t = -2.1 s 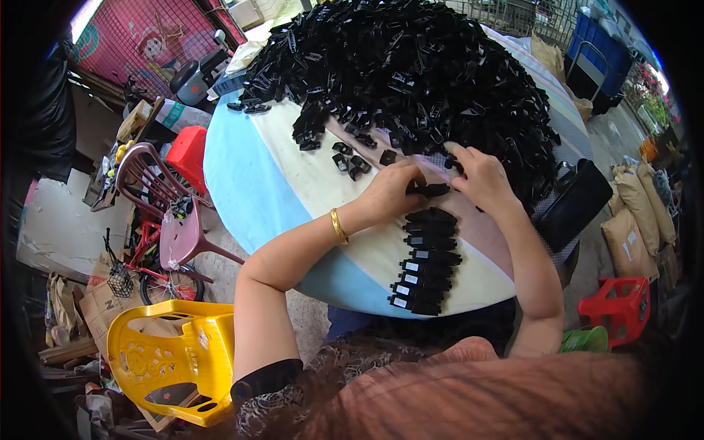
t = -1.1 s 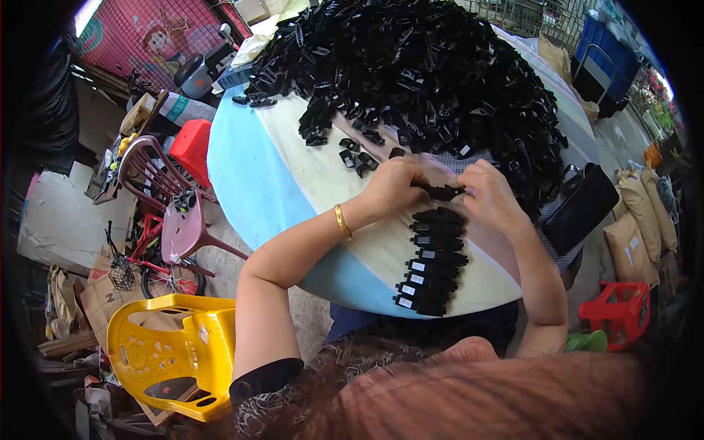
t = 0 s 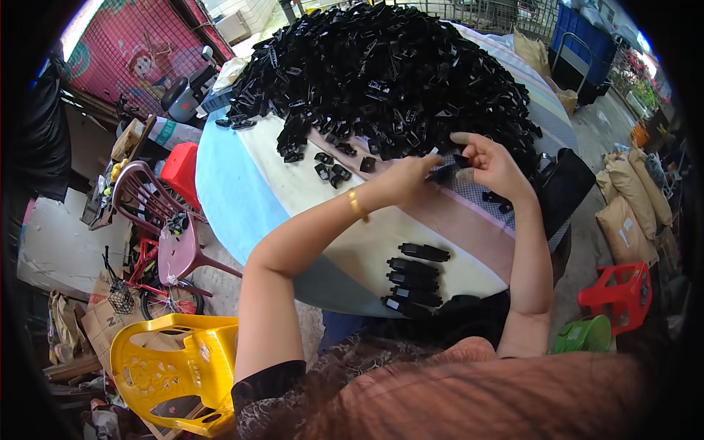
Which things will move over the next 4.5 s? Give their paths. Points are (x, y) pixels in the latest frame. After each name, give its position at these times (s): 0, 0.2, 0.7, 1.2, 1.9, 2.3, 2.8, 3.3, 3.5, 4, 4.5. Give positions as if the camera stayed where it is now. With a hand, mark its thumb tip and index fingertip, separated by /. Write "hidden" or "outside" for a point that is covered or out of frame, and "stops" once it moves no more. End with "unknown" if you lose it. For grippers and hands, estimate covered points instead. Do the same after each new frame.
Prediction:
long black plastic clip body: (439, 173) (412, 187) (405, 186) (402, 192) (407, 228) stops
long black plastic clip body: hidden hidden hidden hidden hidden hidden (386, 160) (405, 190) (403, 191) (403, 212) (403, 212)
small black plastic clip piece: (462, 161) (445, 163) (449, 172) (437, 193) hidden hidden hidden hidden hidden hidden hidden
small black plastic clip piece: hidden hidden hidden hidden hidden (451, 181) (444, 184) (440, 197) hidden hidden hidden
left hand: (431, 189)/(438, 166) (404, 203)/(409, 178) (404, 200)/(408, 177) (399, 203)/(400, 193) (314, 132)/(296, 121) (333, 145)/(329, 128) (410, 178)/(410, 165) (404, 207)/(404, 194) (407, 206)/(408, 196) (346, 151)/(343, 137) (375, 167)/(375, 158)
right hand: (458, 178)/(453, 149) (436, 176)/(437, 160) (447, 185)/(440, 171) (445, 196)/(435, 189) (481, 166)/(485, 157) (457, 185)/(451, 182) (446, 190)/(438, 179) (449, 199)/(441, 192) (435, 202)/(427, 194) (451, 159)/(441, 146) (483, 199)/(477, 189)

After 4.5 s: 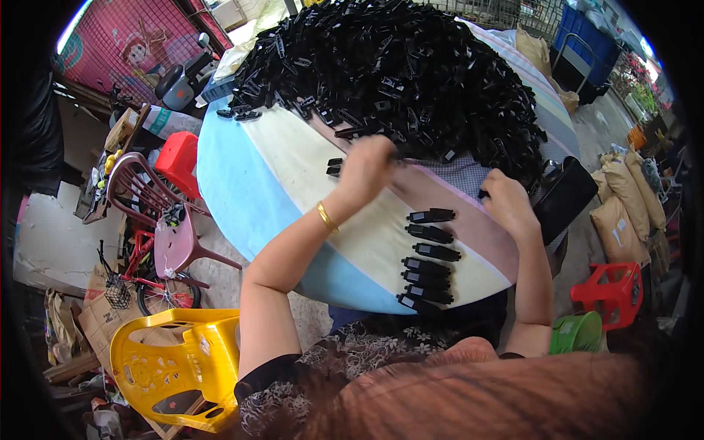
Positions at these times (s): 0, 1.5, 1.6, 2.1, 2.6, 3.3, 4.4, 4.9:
long black plastic clip body: hidden (425, 195) (425, 195) (428, 219) stops
long black plastic clip body: hidden hidden hidden hidden (415, 174) (427, 189) (433, 215) (433, 215)
small black plastic clip piece: hidden (426, 172) (426, 172) (424, 169) (444, 174) (447, 187) hidden hidden
left hand: (388, 166)/(388, 157) (408, 200)/(410, 190) (409, 201)/(410, 191) (368, 145)/(369, 134) (421, 186)/(413, 151) (408, 194)/(412, 183) (428, 154)/(439, 139) (403, 171)/(402, 160)
right hand: (488, 200)/(484, 190) (457, 196)/(450, 189) (454, 196)/(448, 190) (435, 182)/(426, 170) (448, 184)/(442, 161) (458, 190)/(448, 181) (473, 162)/(467, 147) (457, 177)/(455, 156)

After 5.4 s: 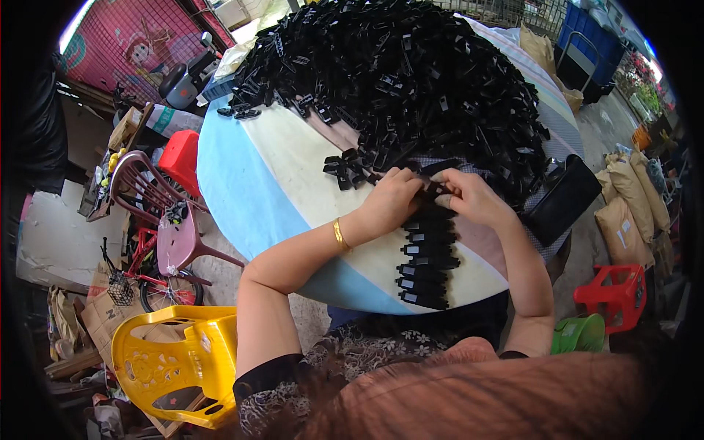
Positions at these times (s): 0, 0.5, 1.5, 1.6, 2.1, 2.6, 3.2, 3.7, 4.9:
long black plastic clip body: (427, 189) (428, 197) (438, 212) (432, 214) (432, 214) (432, 214) hidden hidden hidden
long black plastic clip body: hidden hidden hidden hidden (432, 185) (425, 187) (428, 208) stops
left hand: (412, 201)/(417, 192) (412, 201)/(417, 190) (418, 213)/(422, 205) (422, 193)/(430, 183) (417, 196)/(420, 186) (401, 193)/(409, 182) (410, 174)/(406, 161) (421, 195)/(427, 180) (407, 191)/(409, 183)
right hand: (444, 198)/(433, 183) (452, 190)/(443, 178) (454, 196)/(447, 185) (478, 168)/(473, 154) (451, 176)/(452, 151) (456, 187)/(447, 179) (458, 185)/(461, 169) (454, 174)/(442, 163) (461, 185)/(451, 179)

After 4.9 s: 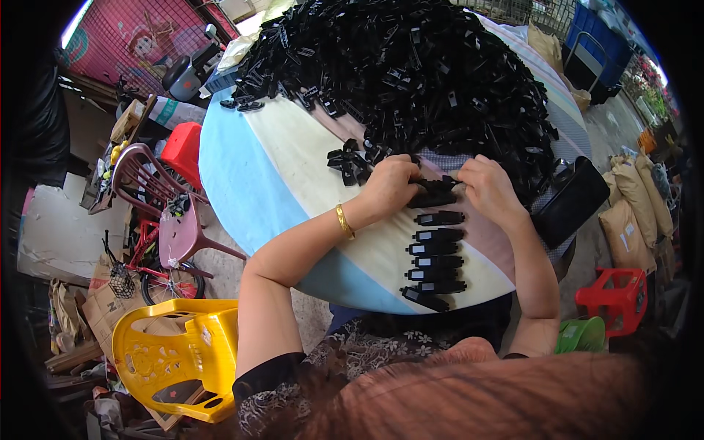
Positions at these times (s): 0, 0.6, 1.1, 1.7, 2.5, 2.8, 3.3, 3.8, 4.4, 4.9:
row of assembled black plastic clips: (436, 258) (436, 258) (436, 258) (436, 258) (436, 258) (436, 258) (436, 258) (436, 258) (436, 258) (445, 272)
long black plastic clip body: (436, 185) (441, 211) (441, 211) (441, 211) hidden hidden hidden hidden hidden hidden
long black plastic clip body: hidden hidden (453, 166) (432, 184) (437, 208) (437, 208) (437, 208) hidden hidden hidden
left hand: (413, 187)/(415, 179) (440, 180)/(439, 167) (442, 178)/(444, 162) (424, 197)/(426, 182) (423, 179)/(423, 170) (412, 144)/(410, 137) (423, 182)/(425, 173) (407, 188)/(417, 179) (424, 200)/(425, 191) (456, 273)/(472, 239)
right hand: (468, 183)/(459, 177) (499, 164)/(506, 159) (482, 166)/(489, 157) (445, 188)/(438, 172) (456, 183)/(453, 171) (463, 166)/(457, 150) (458, 191)/(444, 176) (463, 183)/(454, 169) (451, 193)/(445, 186) (499, 207)/(517, 179)

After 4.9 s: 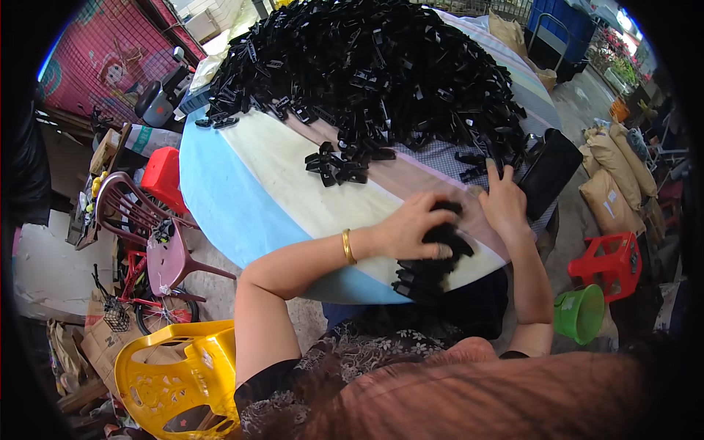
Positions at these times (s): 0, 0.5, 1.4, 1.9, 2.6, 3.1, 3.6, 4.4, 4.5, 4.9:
long black plastic clip body: hidden hidden (406, 202) (405, 198) (407, 199) (406, 199) (408, 199) (418, 222) stops
long black plastic clip body: hidden hidden hidden hidden hidden hidden hidden hidden (401, 104) (407, 180)
small black plastic clip piece: hidden hidden hidden hidden (415, 169) (415, 169) (415, 169) (424, 182) (430, 183) (427, 174)
left hand: (442, 257)/(452, 221) (442, 307)/(463, 290) (388, 206)/(395, 194) (396, 212)/(404, 196) (397, 213)/(403, 197) (390, 209)/(394, 196) (389, 208)/(394, 199) (405, 116)/(395, 91) (405, 119)/(399, 98) (399, 184)/(401, 173)
right hand: (475, 189)/(489, 160) (417, 179)/(412, 151) (434, 193)/(417, 187) (433, 200)/(415, 186) (427, 199)/(421, 185) (439, 197)/(433, 192) (436, 200)/(429, 194) (434, 185)/(421, 176) (443, 185)/(429, 176) (439, 175)/(429, 165)

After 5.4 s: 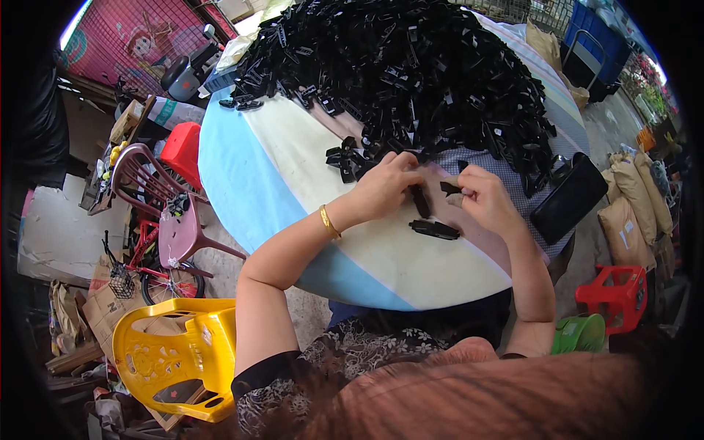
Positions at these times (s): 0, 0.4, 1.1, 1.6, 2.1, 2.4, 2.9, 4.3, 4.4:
long black plastic clip body: (419, 199) (430, 200) (436, 220) stops
long black plastic clip body: hidden hidden hidden hidden (429, 173) (430, 188) (428, 195) (429, 212) (429, 212)
small black plastic clip piece: hidden (468, 168) (462, 174) (458, 192) (448, 185) (449, 186) hidden hidden hidden
small black plastic clip piece: hidden hidden hidden hidden hidden hidden (482, 176) (463, 182) (460, 183)
left hand: (405, 188)/(421, 181) (415, 206)/(417, 196) (414, 132)/(402, 117) (414, 144)/(412, 137) (429, 195)/(428, 154) (419, 197)/(421, 181) (416, 201)/(419, 191) (421, 184)/(427, 171) (420, 181)/(427, 168)
right hand: (462, 198)/(454, 187) (454, 205)/(449, 196) (467, 182)/(461, 165) (466, 193)/(455, 181) (453, 191)/(444, 177) (456, 190)/(448, 178) (445, 198)/(440, 192) (465, 189)/(463, 180) (467, 190)/(465, 180)

